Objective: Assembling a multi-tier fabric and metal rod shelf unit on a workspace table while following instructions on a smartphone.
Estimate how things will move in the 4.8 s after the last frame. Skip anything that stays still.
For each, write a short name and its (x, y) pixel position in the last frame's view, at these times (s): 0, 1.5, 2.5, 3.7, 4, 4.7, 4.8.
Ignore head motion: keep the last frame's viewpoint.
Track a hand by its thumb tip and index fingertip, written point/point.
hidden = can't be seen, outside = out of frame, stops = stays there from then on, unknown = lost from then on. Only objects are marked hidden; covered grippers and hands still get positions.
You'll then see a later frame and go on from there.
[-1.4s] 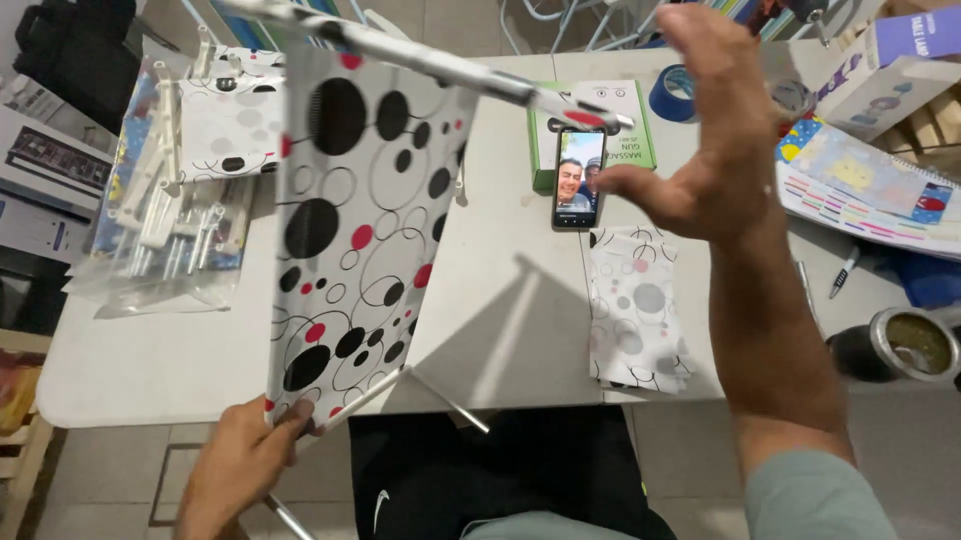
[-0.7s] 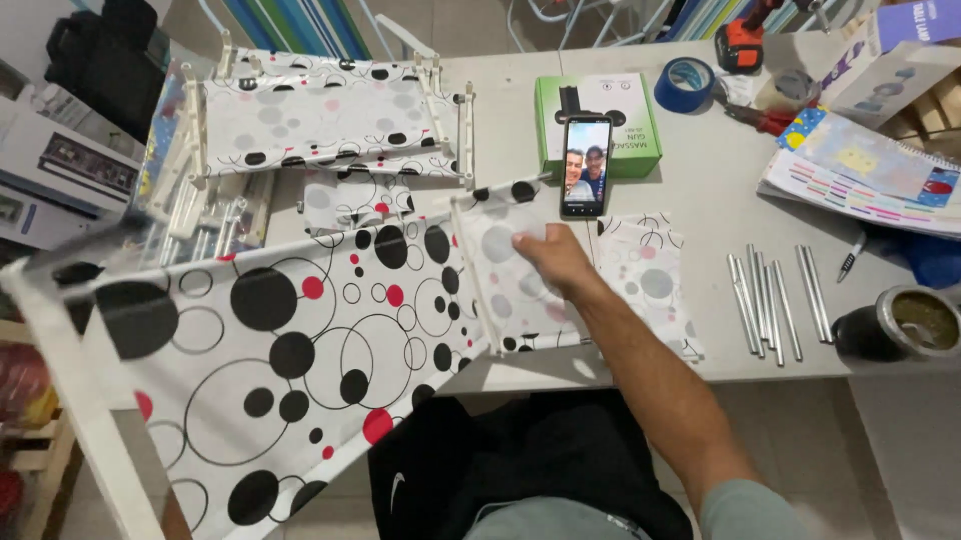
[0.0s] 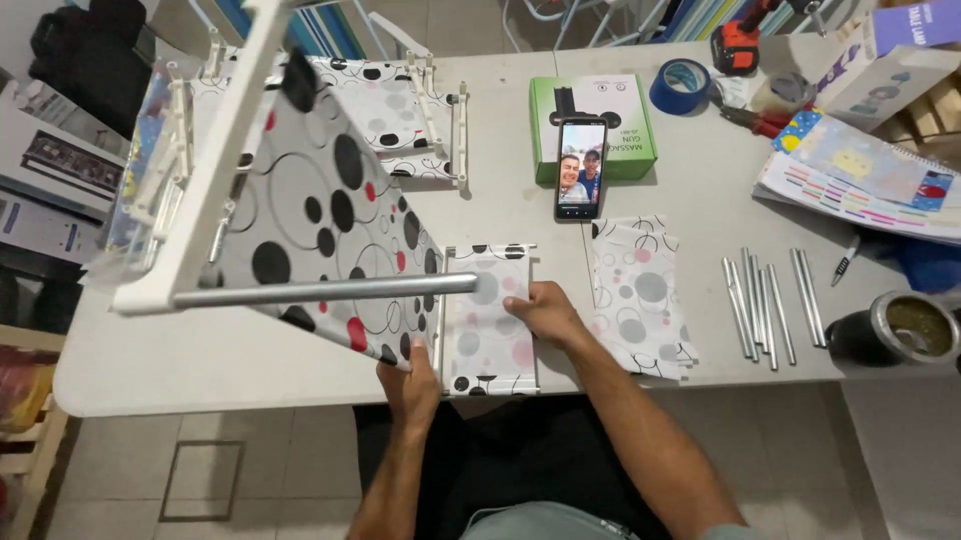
large dotted fabric shelf panel with white brackets: (330, 233) (343, 234) (425, 180) (491, 155) (455, 154) (299, 161) (295, 166)
small dotted fabric sleeve: (490, 320) (649, 282) (668, 291) stops
short metal rod: hidden (489, 384) (499, 381) (543, 348) (549, 344) (628, 304) (633, 307)
short metal rod: hidden (471, 246) (518, 238) (570, 192) (571, 178) (491, 165) (491, 169)
short metal rod: (326, 289) (415, 335) (568, 174) hidden hidden hidden hidden
left hand: (423, 351)/(422, 343) (416, 338)/(415, 339) (456, 339)/(450, 301) (487, 297)/(490, 247) (482, 285)/(491, 251) (417, 303)/(414, 283) (420, 302)/(412, 281)
right hand: (509, 302)/(510, 299) (614, 306)/(646, 273) (509, 388)/(527, 389) (557, 350)/(570, 356) (559, 346)/(558, 348) (645, 327)/(617, 316) (643, 328)/(621, 316)

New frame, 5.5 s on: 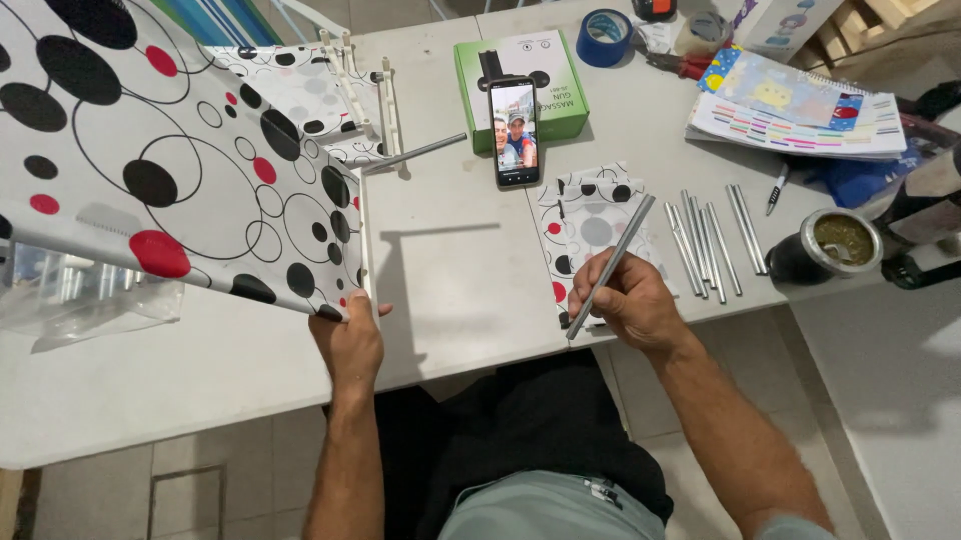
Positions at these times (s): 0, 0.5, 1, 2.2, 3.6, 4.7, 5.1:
large dotted fabric shelf panel with white brackets: (203, 172) (206, 176) (200, 182) (213, 197) (338, 336) (333, 411) (341, 381)
short metal rod: (611, 266) (601, 254) (610, 263) (710, 214) hidden hidden hidden
short metal rod: (416, 152) (417, 155) (415, 156) (435, 185) (654, 291) (609, 381) (658, 385)
short metal rod: hidden hidden hidden hidden (108, 500) (235, 517) (168, 514)
short metal rod: hidden hidden hidden hidden (46, 224) (49, 475) (29, 359)
left hand: (362, 291)/(361, 282) (359, 287)/(371, 288) (364, 294)/(385, 305) (367, 319)/(400, 333) (520, 413)/(520, 435) (522, 312)/(524, 302) (542, 311)/(551, 295)
right hand: (589, 293)/(589, 280) (586, 283)/(586, 253) (590, 290)/(594, 263) (710, 240)/(724, 229) (609, 231)/(574, 258) (584, 358)/(557, 350) (626, 372)/(617, 382)

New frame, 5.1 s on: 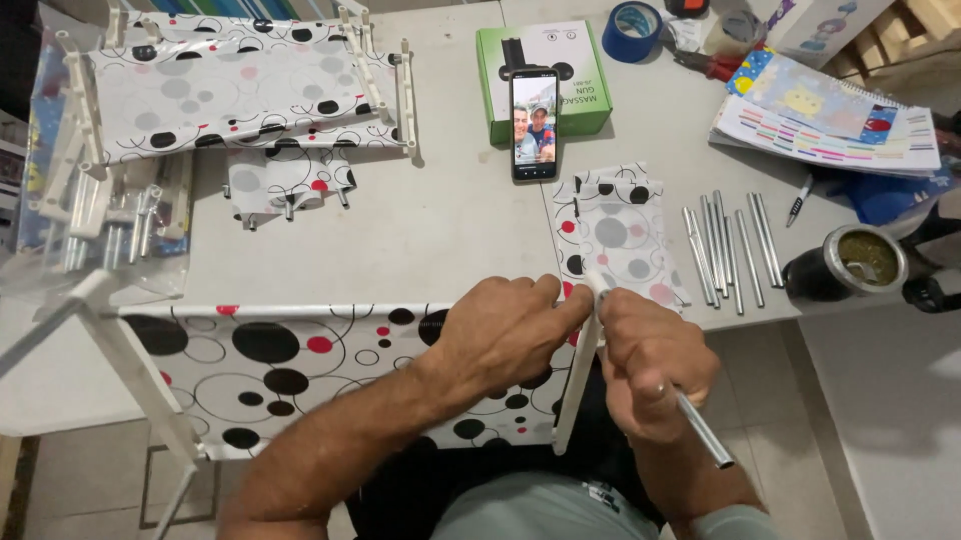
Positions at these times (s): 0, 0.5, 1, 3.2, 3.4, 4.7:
large dotted fabric shelf panel with white brackets: (353, 375) (306, 331) (292, 334) (216, 186) (290, 270) (270, 403)
short metal rod: (683, 402) (653, 369) (618, 390) hidden hidden hidden
short metal rod: (174, 503) hidden hidden (546, 315) (581, 332) (533, 367)
short metal rod: (38, 337) hidden hidden (393, 396) (484, 408) hidden
left hand: (561, 315)/(571, 298) (541, 302)/(540, 297) (515, 322)/(520, 323) outside (100, 307)/(91, 269) (491, 314)/(510, 263)
right hand: (653, 388)/(637, 395) (616, 377)/(614, 371) (577, 402)/(598, 394) (503, 320)/(524, 230) (503, 284)/(508, 238) (528, 325)/(486, 369)

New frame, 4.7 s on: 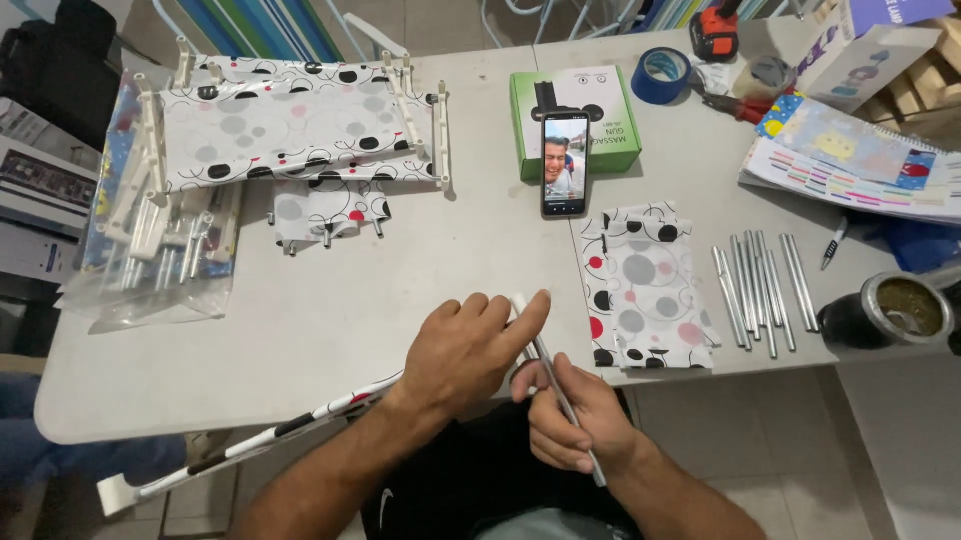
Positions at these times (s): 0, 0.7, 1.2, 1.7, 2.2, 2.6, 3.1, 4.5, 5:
large dotted fabric shelf panel with white brackets: (308, 423) (399, 381) (293, 454) outside (288, 460) (237, 410) (265, 390) (297, 386) (326, 494)
short metal rod: (563, 401) (752, 275) hidden hidden hidden hidden hidden hidden hidden
short metal rod: hidden (596, 399) (581, 386) (438, 468) (480, 383) (512, 381) (550, 380) hidden hidden
left hand: (520, 345)/(541, 295) (497, 288)/(481, 259) (484, 374)/(467, 346) (381, 431)/(371, 398) (444, 347)/(439, 337) (454, 349)/(457, 346) (502, 298)/(492, 313) (76, 320)/(70, 273) (482, 441)/(459, 416)
right hand: (558, 357)/(516, 399) (745, 290)/(761, 294) (562, 377)/(548, 378) (427, 431)/(405, 467) (480, 391)/(491, 406) (467, 375)/(454, 407) (527, 328)/(539, 366) (630, 351)/(599, 278) (510, 430)/(504, 421)

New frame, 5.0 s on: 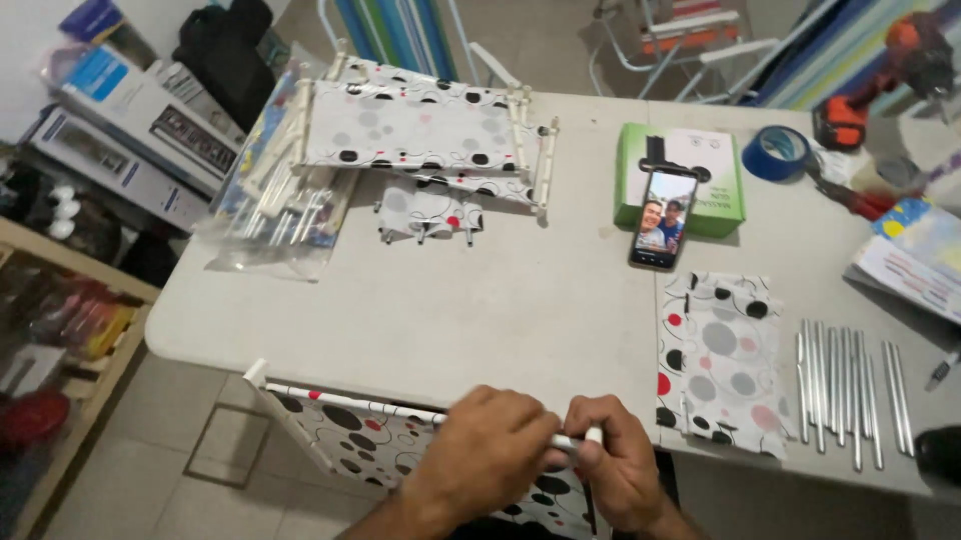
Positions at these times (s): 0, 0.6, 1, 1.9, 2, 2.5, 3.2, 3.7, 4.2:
large dotted fabric shelf panel with white brackets: (405, 450) (404, 442) (420, 411) (438, 316) (449, 312) (462, 301) (462, 325) (466, 406) (462, 436)
folded dotted fabric with metal rods: (429, 210) (429, 210) (429, 210) (429, 210) (429, 210) (452, 203) (443, 214) stops
left hand: (558, 449)/(537, 419) (579, 470)/(568, 460) (620, 464)/(599, 433) (593, 264)/(571, 267) (591, 257)/(568, 260) (461, 199)/(403, 179) (484, 241)/(479, 219) (596, 375)/(587, 366) (598, 405)/(584, 398)
right hand: (593, 445)/(581, 437) (572, 476)/(616, 469) (626, 469)/(623, 435) (560, 338)/(563, 323) (561, 333)/(568, 315) (542, 327)/(574, 300) (563, 339)/(571, 312) (605, 375)/(602, 328) (590, 431)/(599, 377)

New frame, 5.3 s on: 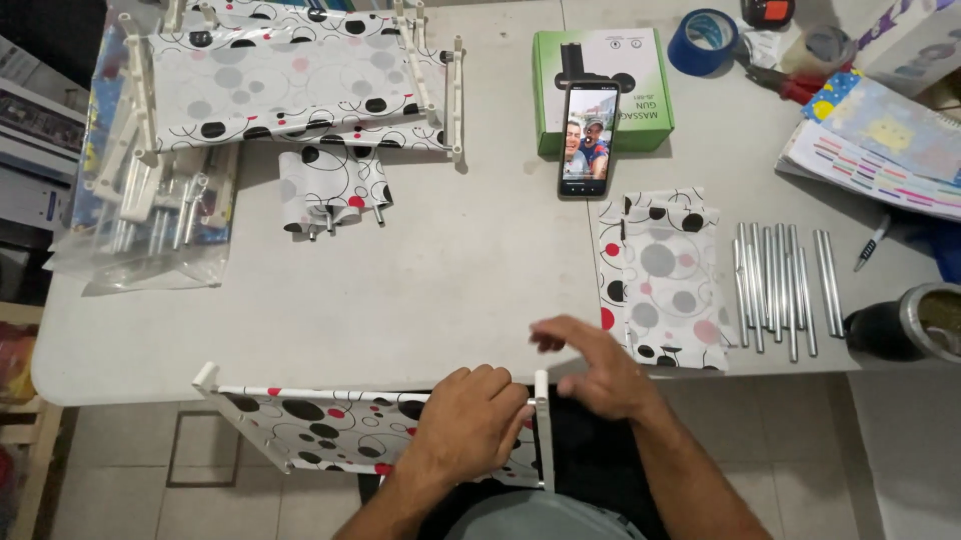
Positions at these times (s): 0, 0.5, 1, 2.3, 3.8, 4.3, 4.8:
large dotted fabric shelf panel with white brackets: (368, 430) (361, 441) (365, 433) (333, 418) (330, 374) (296, 380) (310, 347)
left hand: (529, 407)/(510, 407) (526, 417)/(508, 421) (527, 406)/(510, 408) (537, 403)/(531, 402) (570, 412)/(534, 400) (560, 409)/(514, 386) (503, 286)/(486, 274)
right hand: (557, 367)/(539, 312) (593, 189)/(597, 149) (601, 164)/(619, 111) (534, 418)/(566, 400) (550, 456)/(571, 416) (509, 433)/(566, 408) (521, 398)/(528, 322)

